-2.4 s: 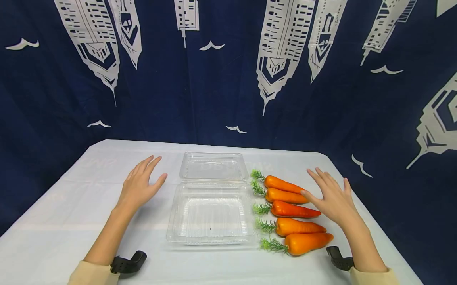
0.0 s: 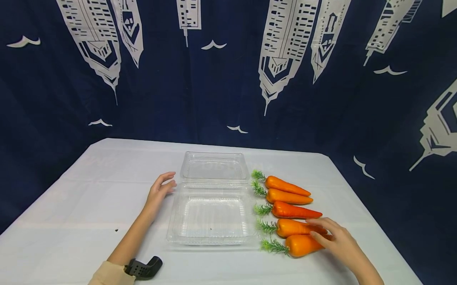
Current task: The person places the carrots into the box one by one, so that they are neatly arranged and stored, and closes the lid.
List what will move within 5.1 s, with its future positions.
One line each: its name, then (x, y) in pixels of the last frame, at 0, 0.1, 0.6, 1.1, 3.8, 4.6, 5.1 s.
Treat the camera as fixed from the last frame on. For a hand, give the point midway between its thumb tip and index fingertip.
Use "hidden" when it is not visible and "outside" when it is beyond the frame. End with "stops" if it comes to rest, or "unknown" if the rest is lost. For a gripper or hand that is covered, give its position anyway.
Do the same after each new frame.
orange carrot with green leaves: (305, 245) (305, 245) (305, 245) (304, 244) (312, 243) (319, 240) (318, 236)
left hand: (180, 177) (181, 178) (188, 183) stops
right hand: (311, 226) (310, 228) (309, 235) (308, 241) (318, 243) (321, 238) (319, 234)

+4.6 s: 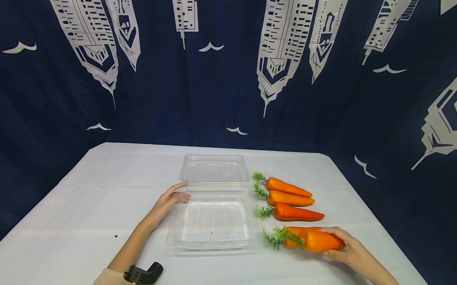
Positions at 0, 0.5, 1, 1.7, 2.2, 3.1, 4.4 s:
orange carrot with green leaves: (322, 242) (320, 238) (316, 235) (307, 230) (303, 227) (290, 226) (266, 220)
right hand: (323, 240) (321, 236) (319, 232) (312, 230) (308, 228) (297, 228) (274, 221)

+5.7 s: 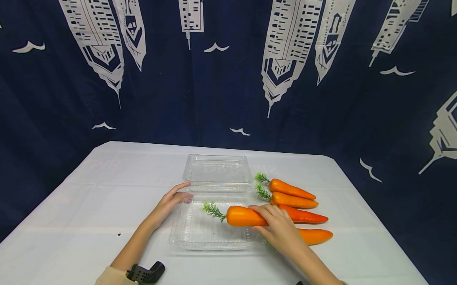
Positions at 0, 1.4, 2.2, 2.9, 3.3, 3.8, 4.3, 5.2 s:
orange carrot with green leaves: (246, 217) (228, 208) (223, 205) (218, 210) (217, 210) (217, 210) (215, 212) (218, 203)
right hand: (255, 218) (238, 208) (232, 205) (228, 209) (226, 211) (226, 211) (222, 213) (229, 204)

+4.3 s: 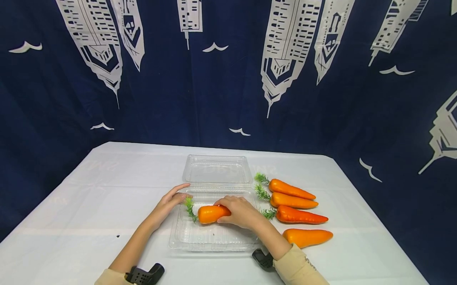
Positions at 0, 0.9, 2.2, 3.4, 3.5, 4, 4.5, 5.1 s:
right hand: (221, 214) (228, 204) (225, 199) (231, 199) (232, 199) (236, 202) (244, 205) (258, 209)

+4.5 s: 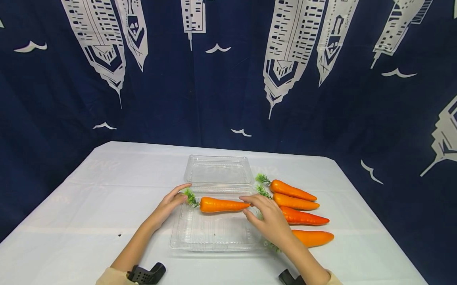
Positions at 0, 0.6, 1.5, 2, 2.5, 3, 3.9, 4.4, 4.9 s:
right hand: (246, 205) (259, 209) (282, 215) (296, 217) (303, 219) (306, 226) (307, 235) (307, 239) (309, 241)

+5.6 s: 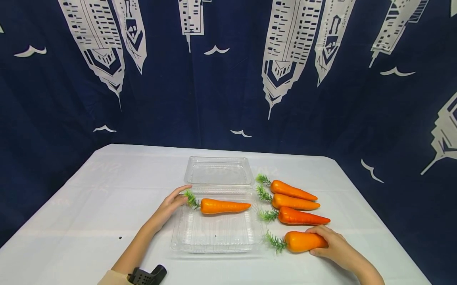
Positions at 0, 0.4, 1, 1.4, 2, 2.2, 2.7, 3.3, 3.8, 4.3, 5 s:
orange carrot with green leaves: (306, 241) (306, 242) (306, 241) (306, 239) (306, 232) (305, 230) (303, 227) (305, 219) (296, 218) (290, 216) (270, 210)
right hand: (311, 243) (311, 243) (311, 241) (311, 239) (311, 232) (311, 230) (309, 228) (311, 221) (302, 219) (297, 217) (280, 212)

